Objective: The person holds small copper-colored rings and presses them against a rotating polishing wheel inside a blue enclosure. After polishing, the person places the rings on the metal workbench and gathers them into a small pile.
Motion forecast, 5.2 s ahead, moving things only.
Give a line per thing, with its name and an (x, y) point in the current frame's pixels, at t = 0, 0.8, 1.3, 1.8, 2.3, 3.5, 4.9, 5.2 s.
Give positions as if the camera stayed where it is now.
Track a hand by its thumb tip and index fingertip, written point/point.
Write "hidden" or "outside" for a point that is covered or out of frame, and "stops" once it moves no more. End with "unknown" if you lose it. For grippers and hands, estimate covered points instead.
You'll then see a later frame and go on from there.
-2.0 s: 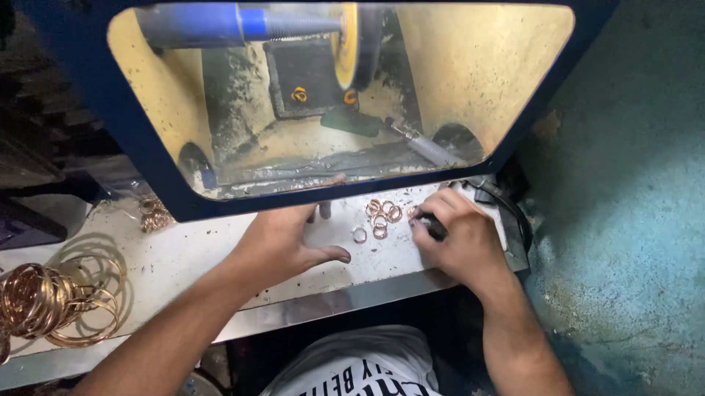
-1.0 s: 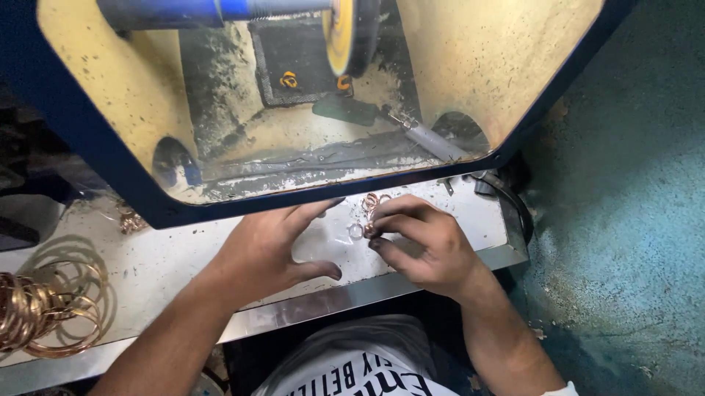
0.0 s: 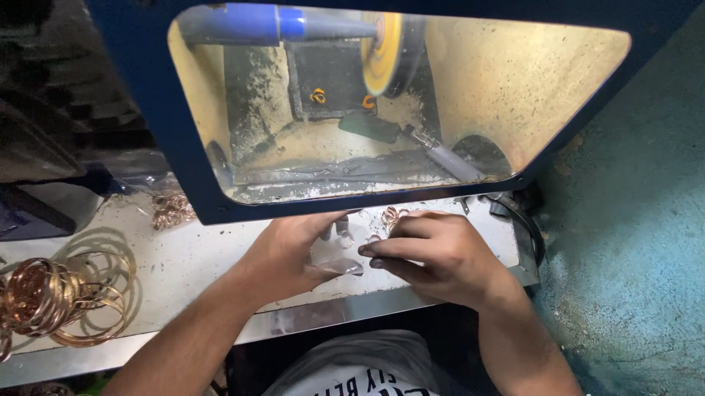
small batch of copper rings: (390, 218) (395, 223) (394, 224) (393, 218) (391, 217) (387, 219) (317, 246) (341, 274)
clear plastic bag: (336, 247) (332, 243) (335, 248) (334, 246) (336, 242) (334, 245) (322, 243) (340, 255)
left hand: (345, 268)/(347, 211) (346, 269)/(338, 232) (349, 275)/(349, 221) (348, 274)/(349, 217) (351, 272)/(345, 219) (349, 271)/(346, 214) (344, 276)/(347, 214) (352, 315)/(357, 211)
right hand: (374, 255)/(369, 254) (404, 243)/(405, 234) (399, 251)/(398, 243) (412, 236)/(413, 225) (412, 223)/(411, 214) (393, 220)/(393, 210) (380, 252)/(363, 251) (362, 264)/(364, 256)

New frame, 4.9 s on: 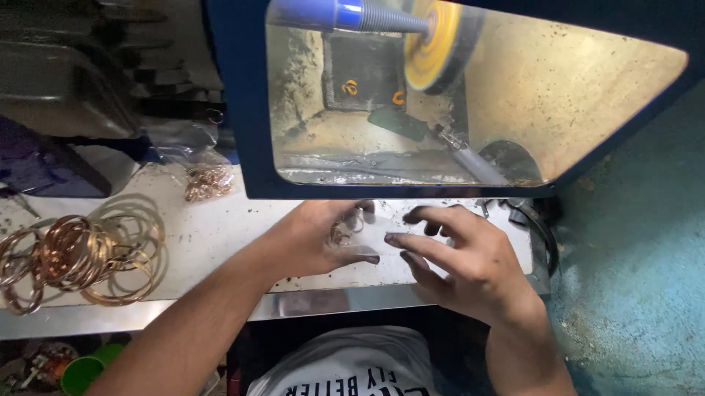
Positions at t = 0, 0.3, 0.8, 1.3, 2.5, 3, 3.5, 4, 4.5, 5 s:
small batch of copper rings: (342, 233) (366, 262) (244, 268) (190, 229) (251, 161) stops
clear plastic bag: (347, 231) (371, 242) (234, 265) (183, 218) (195, 156) hidden hidden hidden hidden hidden
clear plastic bag: (198, 163) (198, 163) (198, 163) (202, 160) (413, 248) (413, 240) (432, 240) (436, 237) (432, 242) (460, 234)
larger batch of copper rings: (209, 181) (209, 181) (209, 181) hidden (403, 249) (412, 242) (428, 247) (428, 245) (416, 249) (386, 223)
left hand: (366, 265)/(374, 205) (377, 302)/(388, 202) (239, 280)/(227, 235) (122, 220)/(149, 206) (388, 254)/(389, 229) (360, 230)/(366, 211) (376, 243)/(377, 214) (399, 224)/(401, 216) (385, 234)/(389, 225) (385, 242)/(390, 209)
right hand: (409, 244)/(395, 241) (397, 252)/(400, 244) (323, 245)/(317, 207) (238, 190)/(243, 185) (431, 246)/(422, 237) (450, 227)/(451, 219) (466, 228)/(467, 214) (469, 226)/(472, 210) (455, 246)/(471, 211) (468, 247)/(488, 220)

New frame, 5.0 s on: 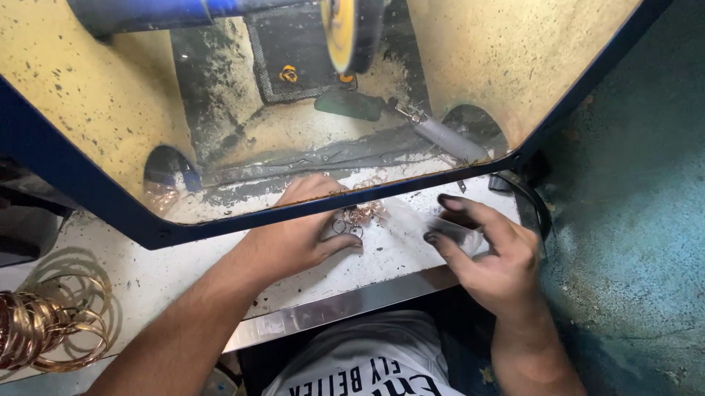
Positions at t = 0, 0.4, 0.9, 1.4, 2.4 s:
clear plastic bag: (424, 225) (525, 206) (558, 118) hidden hidden
left hand: (353, 243)/(351, 207) (383, 257)/(392, 190) (391, 258)/(407, 215) (393, 275)/(397, 247) (340, 274)/(342, 216)
right hand: (438, 236)/(453, 204) (529, 215)/(530, 209) (529, 116)/(588, 93) (507, 66)/(536, 35) (402, 221)/(408, 212)

